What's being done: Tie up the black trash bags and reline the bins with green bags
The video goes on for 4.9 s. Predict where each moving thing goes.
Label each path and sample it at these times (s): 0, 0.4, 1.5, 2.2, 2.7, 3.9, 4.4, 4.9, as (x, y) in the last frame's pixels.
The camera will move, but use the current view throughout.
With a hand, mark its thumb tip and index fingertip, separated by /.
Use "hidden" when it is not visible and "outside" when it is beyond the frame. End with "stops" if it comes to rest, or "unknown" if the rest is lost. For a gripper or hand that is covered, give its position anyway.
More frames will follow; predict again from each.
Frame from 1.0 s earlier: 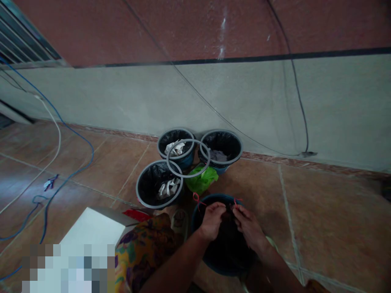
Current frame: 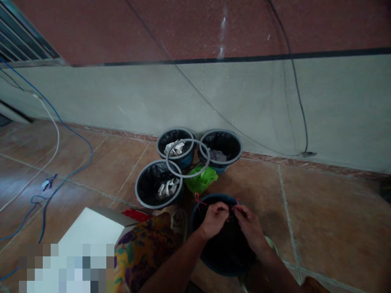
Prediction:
left hand: (228, 213)/(229, 215) (229, 212)/(230, 214) (235, 209)/(240, 208) (235, 210)/(241, 213) (236, 197)/(237, 206) (230, 201)/(232, 206) (228, 199)/(227, 207) (232, 208)/(232, 210)

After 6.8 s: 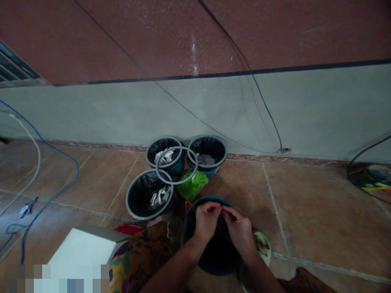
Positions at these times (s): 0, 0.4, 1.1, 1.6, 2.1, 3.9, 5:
left hand: (220, 209)/(222, 208) (219, 208)/(218, 208) (220, 208)/(219, 207) (222, 212)/(227, 205) (217, 203)/(220, 205) (196, 216)/(200, 219) (207, 200)/(209, 212)
right hand: (224, 212)/(220, 210) (222, 209)/(219, 210) (224, 210)/(221, 210) (223, 207)/(221, 211) (225, 207)/(224, 212) (248, 214)/(244, 208) (249, 218)/(241, 218)

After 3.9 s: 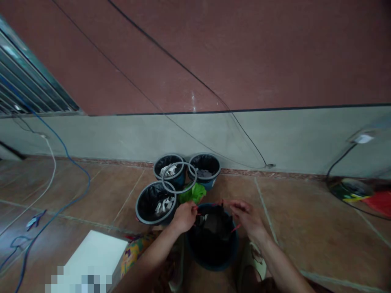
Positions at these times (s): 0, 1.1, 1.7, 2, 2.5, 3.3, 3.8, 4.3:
left hand: (196, 211)/(199, 214) (204, 201)/(206, 211) (220, 222)/(225, 223) (216, 204)/(219, 216) (213, 214)/(218, 215) (212, 209)/(211, 212) (204, 224)/(201, 230) (212, 208)/(210, 218)
right hand: (231, 206)/(230, 205) (235, 214)/(230, 216) (214, 202)/(212, 202) (218, 206)/(215, 208) (227, 218)/(216, 212) (221, 206)/(216, 209) unknown

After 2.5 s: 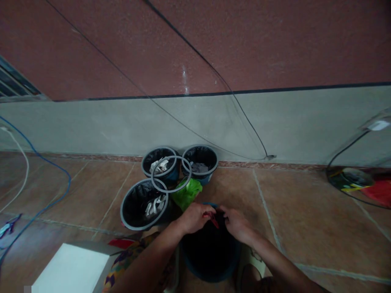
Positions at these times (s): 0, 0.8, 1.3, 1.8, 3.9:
left hand: (210, 218)/(217, 219) (208, 212)/(208, 215) (200, 229)/(196, 235) (208, 212)/(206, 224) (207, 212)/(211, 221)
right hand: (226, 223)/(213, 215) (219, 208)/(213, 211) unknown

